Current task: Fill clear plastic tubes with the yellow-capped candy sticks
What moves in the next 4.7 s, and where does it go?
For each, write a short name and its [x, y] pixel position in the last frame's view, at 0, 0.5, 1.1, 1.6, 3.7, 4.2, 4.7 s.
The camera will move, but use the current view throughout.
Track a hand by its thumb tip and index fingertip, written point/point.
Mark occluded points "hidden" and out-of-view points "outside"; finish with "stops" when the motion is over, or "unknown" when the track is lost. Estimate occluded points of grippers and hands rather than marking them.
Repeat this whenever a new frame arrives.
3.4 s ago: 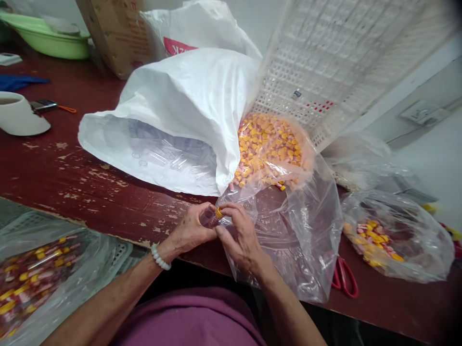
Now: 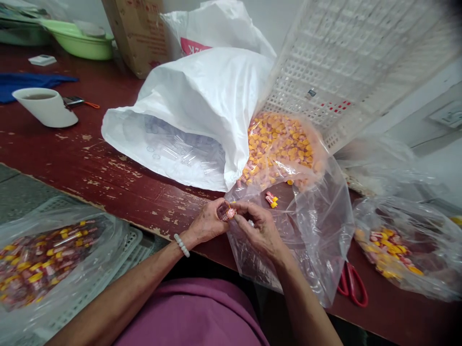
yellow-capped candy stick: [271, 200] [271, 200] [271, 200] [255, 204] hidden hidden hidden
right hand: [235, 217]/[228, 208] [240, 215]/[225, 207] [254, 210]/[244, 199] [255, 205]/[253, 201] unknown

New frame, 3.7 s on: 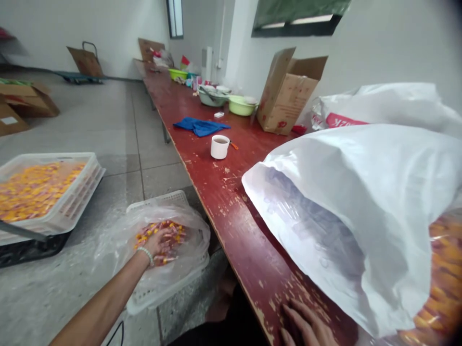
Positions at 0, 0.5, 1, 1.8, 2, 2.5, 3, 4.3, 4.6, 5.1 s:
bunch of clear plastic tubes: hidden hidden hidden hidden hidden hidden [302, 239] [293, 248] [320, 273] [340, 310]

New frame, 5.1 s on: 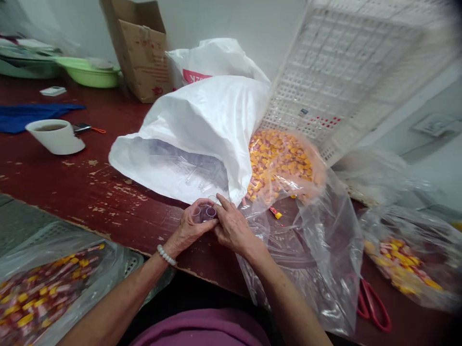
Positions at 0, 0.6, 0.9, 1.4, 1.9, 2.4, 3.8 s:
bunch of clear plastic tubes: [206, 212] [222, 227] [227, 232] [225, 226] [222, 225] [231, 232] [235, 236]
yellow-capped candy stick: [276, 213] [266, 212] [244, 223] [236, 219] [232, 218] [243, 225] [244, 226]
yellow-capped candy stick: hidden hidden hidden hidden hidden [282, 223] [238, 234]
left hand: [218, 220]/[214, 205] [233, 238]/[234, 226] [237, 244]/[239, 233] [235, 240]/[236, 228] [230, 239]/[230, 227] [239, 246]/[240, 234] [243, 254]/[244, 242]
right hand: [219, 225]/[211, 205] [268, 216]/[264, 207] [257, 227]/[255, 209] [279, 219]/[269, 211] [267, 199]/[263, 200] [285, 212]/[280, 205] [276, 215]/[274, 210]

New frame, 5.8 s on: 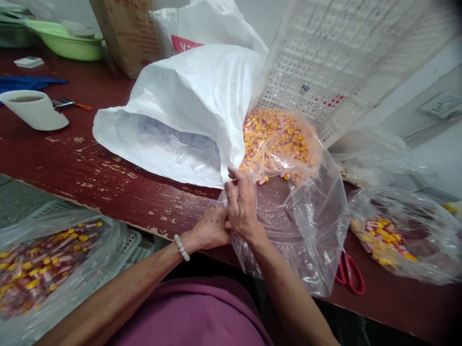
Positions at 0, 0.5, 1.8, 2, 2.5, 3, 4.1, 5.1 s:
bunch of clear plastic tubes: [228, 222] [230, 233] [188, 224] [177, 223] [82, 247] outside hidden hidden
right hand: [233, 180]/[232, 167] [236, 178]/[233, 167] [183, 246]/[190, 205] [175, 245]/[185, 198] [136, 240]/[139, 203] [147, 228]/[142, 213] [180, 147]/[178, 134] [165, 151]/[168, 152]

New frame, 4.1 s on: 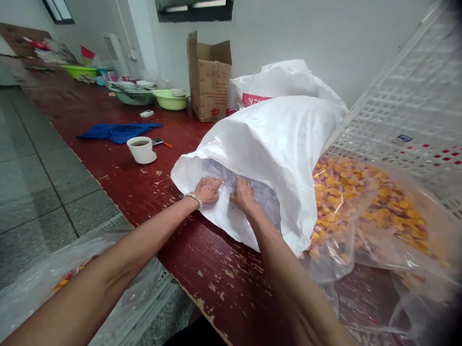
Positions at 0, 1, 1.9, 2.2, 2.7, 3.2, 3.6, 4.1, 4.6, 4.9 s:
bunch of clear plastic tubes: hidden hidden hidden hidden hidden [234, 233] [249, 249] [257, 267] [263, 284] [266, 288]
left hand: [215, 192]/[220, 189] [217, 185]/[211, 180] [209, 185]/[210, 183] [219, 186]/[211, 189] [213, 201]/[215, 196] [229, 237]/[233, 214] [267, 279]/[263, 250] [269, 289]/[270, 267] [287, 314]/[279, 270] [283, 317]/[281, 271]
right hand: [237, 192]/[236, 178] [221, 193]/[223, 193] [233, 201]/[230, 191] [236, 202]/[232, 193] [243, 205]/[235, 195] [238, 240]/[233, 226] [262, 234]/[265, 225] [281, 273]/[271, 252] [284, 298]/[286, 254] [293, 291]/[282, 265]

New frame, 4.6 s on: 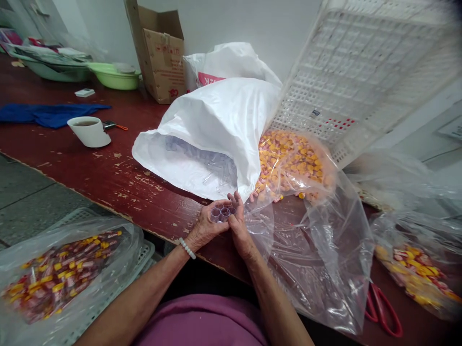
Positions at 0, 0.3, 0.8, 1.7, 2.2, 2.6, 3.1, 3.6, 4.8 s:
bunch of clear plastic tubes: [221, 212] [224, 216] [228, 212] [227, 217] [238, 221] [247, 225] [247, 222] [247, 225] [232, 219]
yellow-capped candy stick: hidden hidden hidden hidden [260, 219] [255, 224] [257, 222] [254, 226] [242, 221]
left hand: [235, 223]/[232, 203] [235, 227]/[234, 204] [241, 225]/[237, 207] [241, 229]/[236, 212] [250, 235]/[246, 218] [254, 241]/[251, 220] [257, 239]/[259, 224] [255, 238]/[256, 223] [246, 232]/[238, 213]
right hand: [232, 213]/[236, 193] [240, 211]/[235, 201] [241, 217]/[240, 204] [280, 195]/[279, 200] [267, 224]/[266, 227] [245, 246]/[258, 216] [244, 248]/[258, 213] [242, 242]/[251, 216] [297, 184]/[301, 182]

